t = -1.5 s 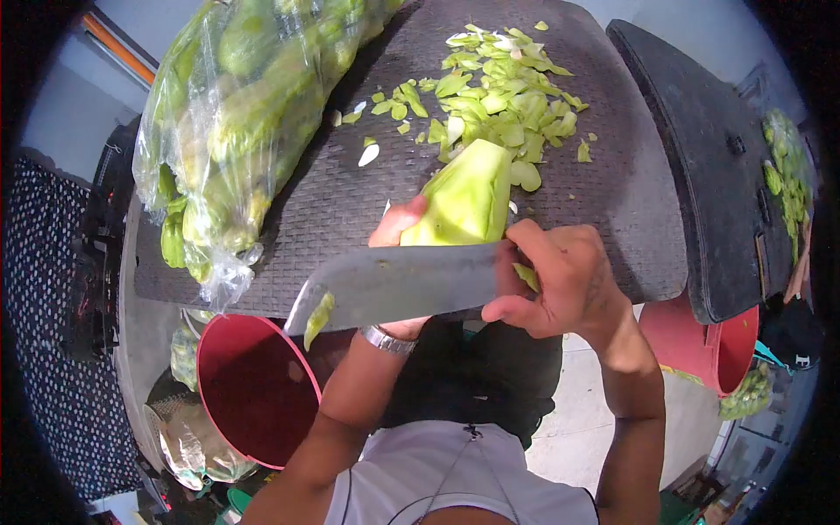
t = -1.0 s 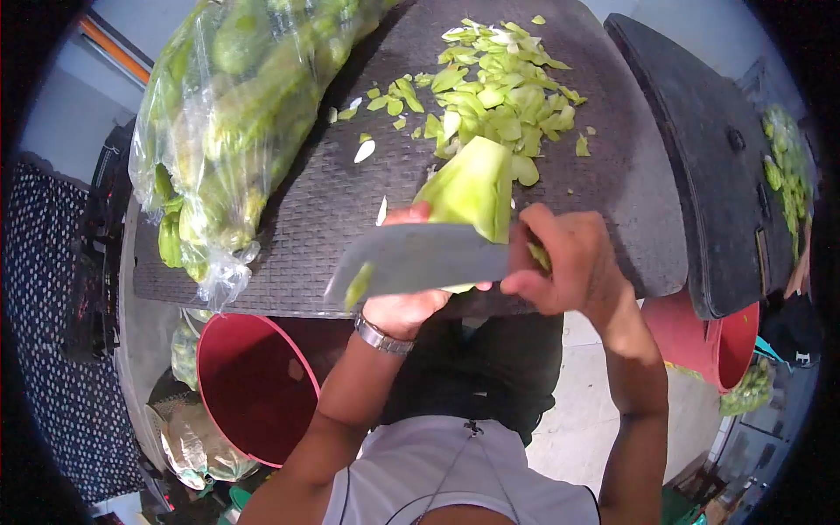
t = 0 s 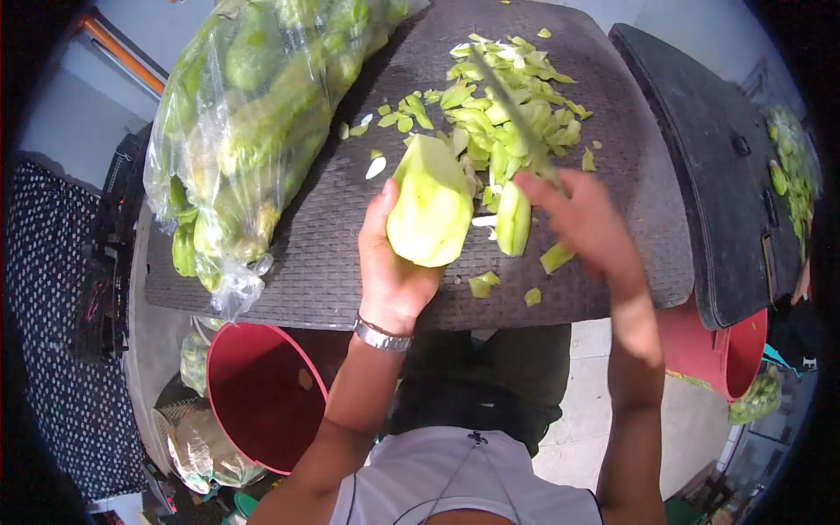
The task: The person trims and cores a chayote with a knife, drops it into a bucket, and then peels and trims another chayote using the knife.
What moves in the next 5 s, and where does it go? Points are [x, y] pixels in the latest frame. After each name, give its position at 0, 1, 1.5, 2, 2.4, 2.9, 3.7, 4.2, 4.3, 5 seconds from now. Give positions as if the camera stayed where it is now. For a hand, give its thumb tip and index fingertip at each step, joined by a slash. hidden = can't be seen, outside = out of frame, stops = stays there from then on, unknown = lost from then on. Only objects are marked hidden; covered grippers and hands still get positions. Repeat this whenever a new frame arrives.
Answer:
large knife with red handle: [522, 131] [535, 212] [482, 137] [473, 182] [469, 172] [505, 97] [520, 165] [448, 204] [459, 191] [483, 206]
peeled chayote: [429, 206] [384, 204] [394, 216] [368, 221] [363, 224] [400, 223] [443, 210] [440, 241] [438, 230] [439, 219]
thick strip of chayote peel: [512, 219] [512, 219] [475, 176] [468, 123] stops
left hand: [376, 183]/[422, 166] [316, 194]/[393, 167] [336, 198]/[421, 177] [318, 209]/[387, 175] [320, 218]/[378, 180] [339, 207]/[400, 179] [389, 188]/[440, 164] [399, 187]/[448, 173] [393, 186]/[443, 178] [393, 181]/[432, 170]
right hand: [517, 183]/[541, 210] [536, 313]/[580, 262] [482, 202]/[522, 172] [471, 282]/[525, 236] [471, 245]/[512, 209] [493, 159]/[515, 153] [464, 258]/[490, 223] [465, 281]/[496, 203] [468, 277]/[490, 216] [488, 294]/[491, 271]

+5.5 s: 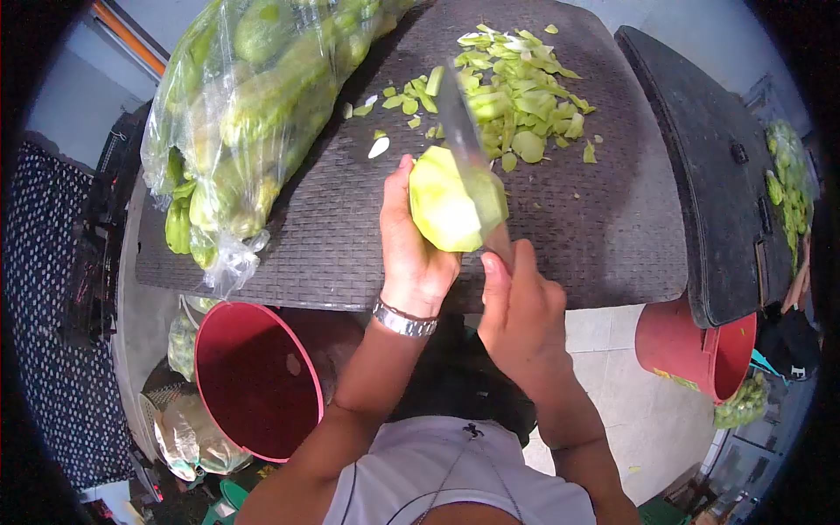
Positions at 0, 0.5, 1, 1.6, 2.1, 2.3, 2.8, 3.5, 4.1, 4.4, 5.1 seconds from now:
large knife with red handle: [478, 177] [542, 161] [541, 152] [542, 152] [527, 139] [526, 141] [528, 133] [534, 131] [525, 159] stops
peeled chayote: [453, 199] [480, 223] [494, 207] [502, 203] [485, 185] [484, 186] [483, 174] [462, 177] [448, 175] stops
left hand: [394, 162]/[437, 150] [483, 242]/[475, 202] [506, 229]/[491, 199] [520, 217]/[495, 195] [511, 232]/[469, 160] [511, 221]/[466, 164] [509, 214]/[473, 147] [474, 215]/[452, 174] [423, 211]/[446, 187] [430, 209]/[446, 184] [429, 208]/[439, 179]
right hand: [482, 264]/[497, 259] [554, 220]/[537, 228] [550, 210]/[534, 213] [548, 205]/[530, 211] [549, 194]/[544, 212] [545, 209]/[549, 228] [549, 208]/[547, 224] [557, 191]/[563, 208] [536, 242]/[536, 262] [531, 247]/[527, 263] [532, 241]/[526, 253]

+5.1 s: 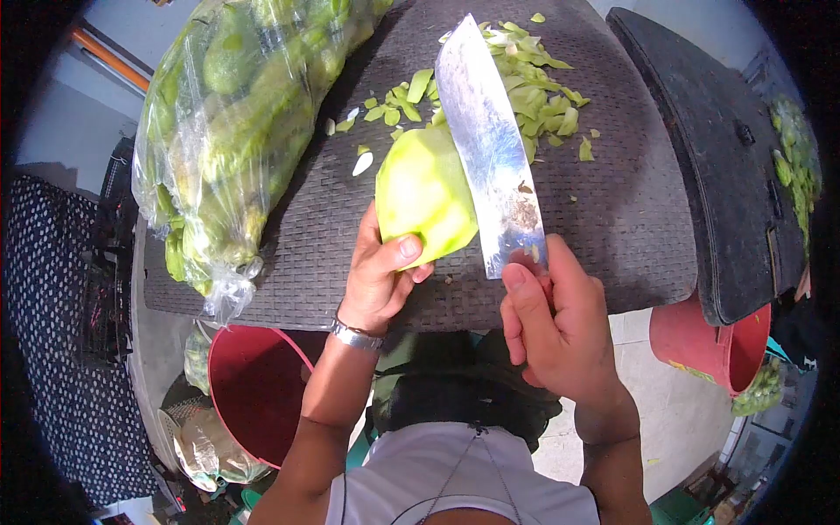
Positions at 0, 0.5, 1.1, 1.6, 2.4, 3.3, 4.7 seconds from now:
large knife with red handle: [499, 177] [497, 181] [480, 168] [470, 156] [461, 217] [450, 223] [452, 211]
peeled chayote: [424, 196] [424, 196] [439, 209] [441, 199] [448, 220] [442, 220] [446, 210]
left hand: [402, 236]/[420, 197] [408, 238]/[418, 198] [451, 226]/[437, 189] [450, 192]/[449, 181] [444, 256]/[442, 158] [453, 260]/[425, 165] [423, 166]/[429, 159]
right hand: [512, 267]/[509, 277] [511, 269]/[505, 279] [511, 259]/[512, 264] [489, 239]/[496, 247] [500, 250]/[505, 235] [481, 239]/[514, 230] [488, 225]/[523, 221]

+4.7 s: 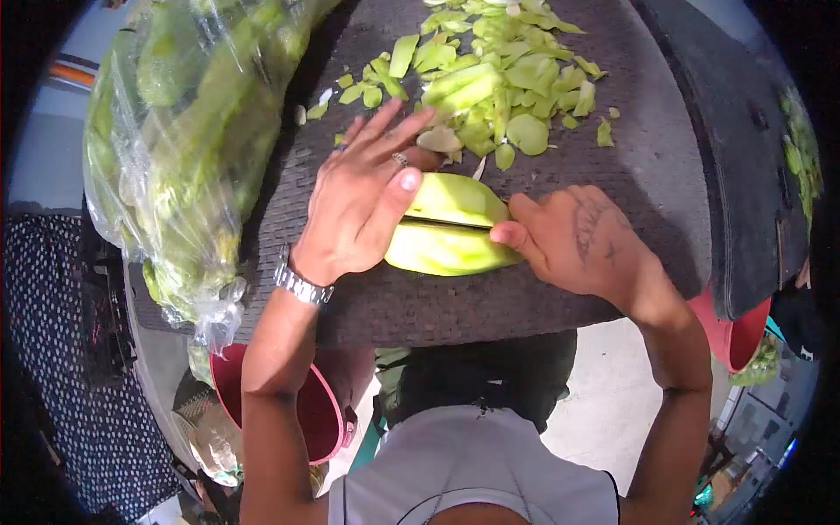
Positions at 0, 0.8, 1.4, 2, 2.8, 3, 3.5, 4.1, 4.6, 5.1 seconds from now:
large knife with red handle: [453, 224] [481, 247] [476, 247] [503, 244] [551, 213] [554, 181] [671, 207] [640, 219] [569, 216] [437, 221]
peeled chayote: [446, 224] [465, 241] [463, 246] [495, 249] [469, 247] [464, 244] [461, 266] [429, 188] [435, 180] [396, 233]
chayote half with exposed seed: hidden hidden hidden hidden [559, 158] [586, 159] [584, 171] stops
left hand: [415, 178]/[422, 155] [463, 279]/[489, 201] [477, 262]/[480, 195] [481, 263]/[501, 174] [464, 244]/[438, 164] [466, 252]/[430, 173] [473, 272]/[448, 195] [341, 219]/[415, 151] [350, 164]/[425, 131] [366, 207]/[389, 168]
right hand: [496, 239]/[537, 229] [516, 271]/[541, 261] [518, 277]/[541, 262] [535, 302]/[561, 292] [599, 255]/[607, 285] [605, 239]/[601, 267] [660, 276]/[636, 295] [625, 296]/[608, 274] [568, 311]/[555, 264] [470, 305]/[513, 228]

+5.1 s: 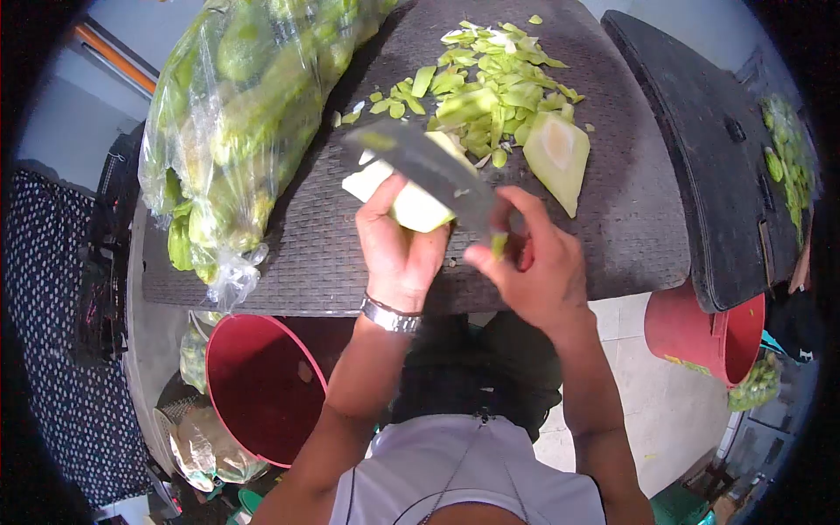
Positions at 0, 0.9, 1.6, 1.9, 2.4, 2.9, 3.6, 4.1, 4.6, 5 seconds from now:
large knife with red handle: [446, 181] [452, 167] [492, 182] [499, 249] [491, 257] [487, 259] [523, 254] [454, 248] [455, 234] [464, 233]
peeled chayote: [413, 194] [448, 215] [400, 183] [409, 180] [422, 181] [434, 180] [388, 174] [386, 175] [404, 183] [409, 179]
white chayote core: hidden hidden hidden hidden hidden hidden hidden [415, 182] [429, 191] [435, 188]
left hand: [393, 170]/[412, 146] [415, 185]/[438, 166] [342, 160]/[397, 140] [362, 148]/[414, 130] [380, 147]/[438, 139] [393, 140]/[452, 137] [339, 147]/[391, 126] [323, 164]/[372, 132] [351, 174]/[389, 143] [387, 174]/[385, 142]
right hand: [470, 254]/[502, 186] [490, 214]/[501, 181] [518, 219]/[493, 211] [525, 292]/[526, 231] [518, 303]/[512, 248] [509, 296]/[505, 239] [547, 308]/[541, 265] [525, 326]/[478, 274] [518, 314]/[475, 256] [521, 289]/[488, 238]

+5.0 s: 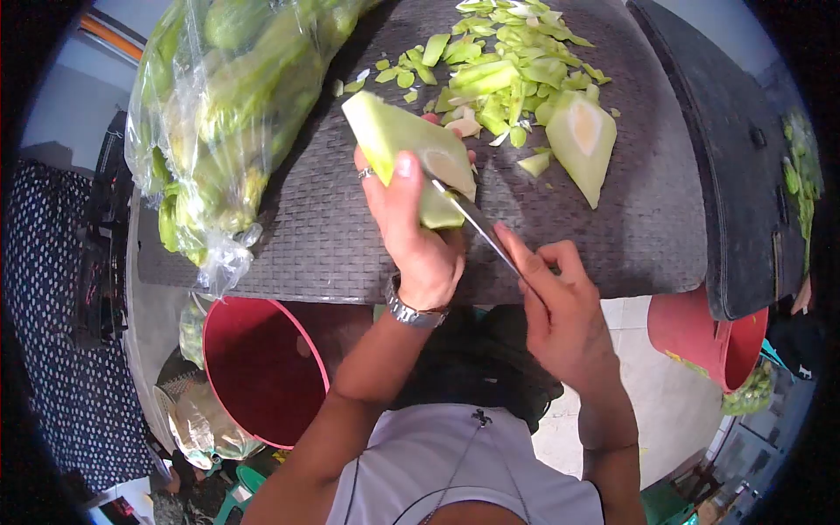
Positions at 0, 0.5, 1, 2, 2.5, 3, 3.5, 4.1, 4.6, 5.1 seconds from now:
large knife with red handle: [478, 220] [536, 214] [467, 239] [526, 229] [508, 235] [507, 240] [526, 247] [513, 239] [546, 176] [446, 176]
peeled chayote: [417, 157] [421, 160] [413, 160] [425, 155] [440, 156] [444, 158] [441, 159] [463, 174] [428, 147] [425, 155]
white chayote core: [448, 169] [450, 139] [441, 167] hidden hidden hidden hidden hidden [505, 182] [505, 182]
left hand: [392, 153]/[391, 113] [383, 146]/[405, 104] [354, 152]/[400, 115] [380, 125]/[428, 105] [407, 136]/[447, 117] [402, 135]/[453, 116] [402, 135]/[453, 117] [429, 138]/[494, 131] [387, 110]/[417, 102] [356, 132]/[414, 106]
right hand: [536, 287]/[505, 229] [546, 285]/[531, 254] [511, 319]/[501, 267] [560, 268]/[552, 217] [549, 273]/[542, 219] [544, 283]/[537, 231] [558, 287]/[552, 232] [556, 281]/[548, 227] [576, 240]/[571, 185] [489, 256]/[489, 217]

